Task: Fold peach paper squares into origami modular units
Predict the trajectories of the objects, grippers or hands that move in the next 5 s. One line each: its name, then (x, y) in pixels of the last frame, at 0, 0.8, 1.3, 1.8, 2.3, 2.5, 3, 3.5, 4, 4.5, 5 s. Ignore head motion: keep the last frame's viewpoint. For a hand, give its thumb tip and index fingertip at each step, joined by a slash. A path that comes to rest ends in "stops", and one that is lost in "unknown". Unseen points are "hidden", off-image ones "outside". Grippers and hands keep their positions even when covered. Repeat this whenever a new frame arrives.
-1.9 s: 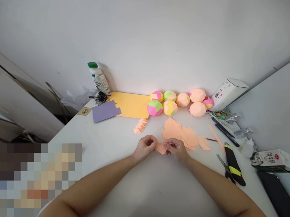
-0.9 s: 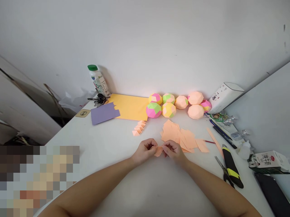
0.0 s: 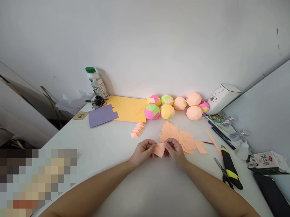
left hand: (156, 144)/(156, 147) (157, 147)/(158, 142) (159, 150)/(162, 145) (158, 151)/(161, 145) (158, 151)/(161, 146) (158, 151)/(161, 146) (159, 151)/(163, 145) (160, 152)/(164, 146) (159, 151)/(162, 145) stops
right hand: (166, 143)/(165, 144) (163, 147)/(164, 143) (163, 148)/(163, 147) (162, 150)/(161, 150) (162, 151)/(160, 149) (162, 151)/(160, 149) (161, 151)/(161, 149) (161, 151)/(160, 150) (163, 150)/(161, 148) stops

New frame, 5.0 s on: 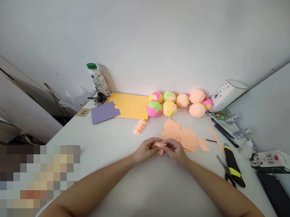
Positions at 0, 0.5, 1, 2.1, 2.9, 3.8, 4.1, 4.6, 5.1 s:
left hand: (161, 148)/(163, 141) (161, 148)/(163, 141) (160, 147)/(161, 140) (159, 146)/(161, 149) (160, 146)/(159, 150) (161, 148)/(154, 152) (161, 147)/(158, 149) (159, 143)/(152, 150) (161, 147)/(159, 151)
right hand: (164, 147)/(163, 145) (163, 147)/(162, 146) (161, 150)/(159, 146) (162, 148)/(160, 147) (162, 148)/(160, 150) (164, 148)/(164, 151) (164, 147)/(162, 149) (167, 144)/(166, 147) (165, 146)/(164, 150)

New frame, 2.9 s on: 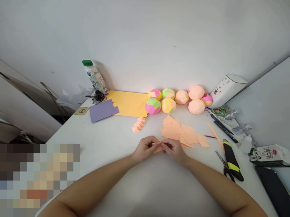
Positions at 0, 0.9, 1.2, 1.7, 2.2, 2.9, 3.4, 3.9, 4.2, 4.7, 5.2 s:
peach origami paper: (159, 147) (161, 149) (161, 148) (162, 143) (162, 147) (160, 141) stops
left hand: (160, 143)/(159, 147) (161, 145)/(154, 149) (161, 143)/(158, 146) (158, 140)/(151, 147) (161, 144)/(159, 147) (161, 142)/(159, 145) (156, 137)/(159, 138) (160, 143)/(162, 138) (159, 139)/(161, 138) (160, 146)/(161, 136) (160, 143)/(159, 137)
right hand: (162, 144)/(160, 147) (163, 145)/(164, 148) (163, 144)/(162, 146) (167, 141)/(166, 144) (165, 143)/(164, 147) (165, 142)/(167, 147) (165, 142)/(166, 143) (166, 145)/(163, 142) (164, 145)/(161, 141) (165, 141)/(167, 145) (164, 141)/(169, 147)

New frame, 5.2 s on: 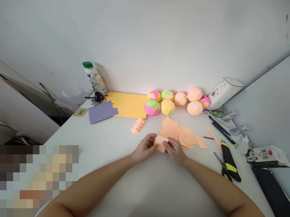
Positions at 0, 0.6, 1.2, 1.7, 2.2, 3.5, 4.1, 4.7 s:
left hand: (158, 144)/(158, 138) (159, 145)/(160, 136) (159, 144)/(161, 140) (160, 143)/(162, 141) (159, 144)/(161, 146) (160, 145)/(158, 153) stops
right hand: (163, 142)/(168, 148) (163, 143)/(166, 151) (164, 143)/(165, 149) (164, 143)/(164, 150) (164, 143)/(162, 140) (163, 144)/(161, 145) (163, 144)/(164, 146) (164, 143)/(165, 145)

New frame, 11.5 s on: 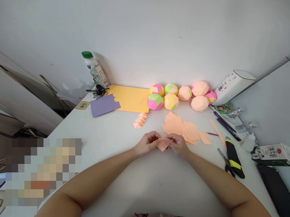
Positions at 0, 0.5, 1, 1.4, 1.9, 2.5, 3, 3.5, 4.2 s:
left hand: (162, 140)/(161, 141) (163, 139)/(163, 142) (161, 138)/(159, 142) (159, 138)/(156, 141) (162, 140)/(161, 143) (159, 137)/(158, 138) (160, 138)/(158, 139) (158, 133)/(157, 139) (163, 140)/(163, 135)
right hand: (165, 139)/(164, 143) (166, 139)/(165, 142) (166, 139)/(165, 141) (166, 138)/(166, 142) (164, 141)/(164, 143) (169, 136)/(169, 137) (169, 136)/(169, 140) (167, 137)/(168, 138) (165, 139)/(163, 138)

